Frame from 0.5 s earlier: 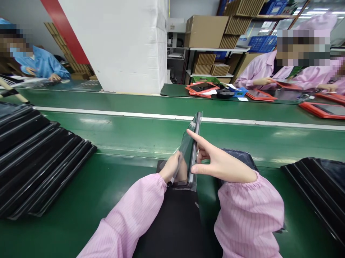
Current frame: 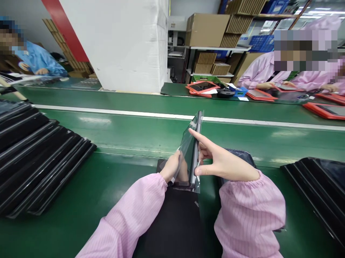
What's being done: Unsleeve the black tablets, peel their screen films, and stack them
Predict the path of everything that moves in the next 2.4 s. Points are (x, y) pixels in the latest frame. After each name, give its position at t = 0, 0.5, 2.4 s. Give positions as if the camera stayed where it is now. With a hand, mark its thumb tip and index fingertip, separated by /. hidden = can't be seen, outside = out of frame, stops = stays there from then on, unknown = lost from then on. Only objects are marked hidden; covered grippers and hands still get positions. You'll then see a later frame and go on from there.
black tablet: (189, 154) (194, 159) (194, 188)
right hand: (191, 172)/(189, 130) (202, 182)/(195, 134) (199, 169)/(201, 120)

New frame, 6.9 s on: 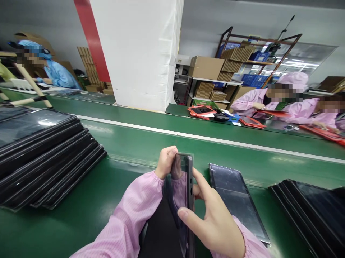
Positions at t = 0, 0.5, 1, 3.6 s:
black tablet: (183, 201) (190, 199) (172, 182) (173, 209)
left hand: (177, 147)/(174, 159) (179, 148)/(179, 152) (157, 134)/(162, 142) unknown
right hand: (180, 203)/(183, 163) (197, 186)/(193, 165) (175, 212)/(171, 190) (192, 200)/(182, 201)

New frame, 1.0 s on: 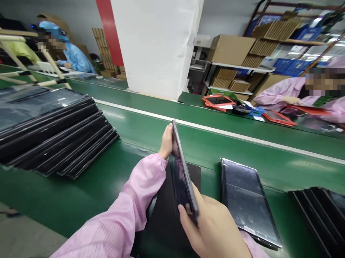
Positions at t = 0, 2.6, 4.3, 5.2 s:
black tablet: (183, 172) (182, 198) (191, 181) (183, 199)
right hand: (185, 202)/(183, 179) (204, 192)/(191, 192) (167, 205)/(166, 212) unknown

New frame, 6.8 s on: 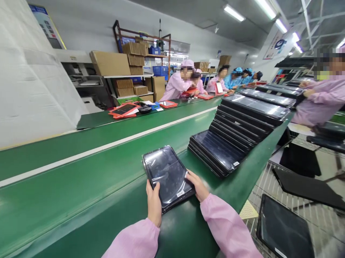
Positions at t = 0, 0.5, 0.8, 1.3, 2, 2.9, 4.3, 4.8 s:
black tablet: (167, 174) (185, 178) (221, 140) (222, 143) (218, 146) (220, 144) hidden hidden
small stack of black tablets: (170, 186) (188, 188) (221, 150) (219, 152) (216, 155) (218, 154) hidden hidden
left hand: (153, 181)/(147, 178) (176, 188)/(165, 177) (217, 152)/(201, 146) (225, 153)/(209, 149) (232, 160)/(211, 153) (211, 147)/(199, 142) unknown
right hand: (185, 172)/(180, 168) (211, 182)/(202, 172) (246, 143)/(238, 138) (248, 140)/(240, 142) (242, 139)/(235, 142) (257, 143)/(241, 143) (38, 241)/(30, 232) unknown

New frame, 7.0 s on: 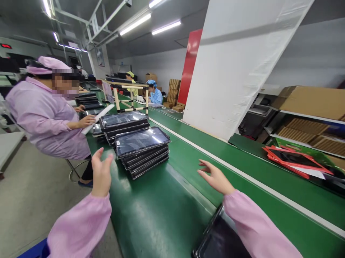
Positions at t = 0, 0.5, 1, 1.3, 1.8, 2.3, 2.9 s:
small stack of black tablets: (221, 240) (221, 240) (221, 240) (221, 240) (221, 240) (221, 240) outside
small stack of black tablets: (142, 142) (140, 139) (141, 143) (140, 147) (159, 191) (176, 198) (175, 200)
left hand: (113, 154)/(107, 148) (124, 146)/(122, 140) unknown
right hand: (198, 171)/(199, 161) (164, 132)/(165, 131) (165, 136)/(164, 138) (165, 143)/(165, 144) (187, 169)/(186, 171) (201, 186)/(201, 181) (262, 239)/(259, 233)

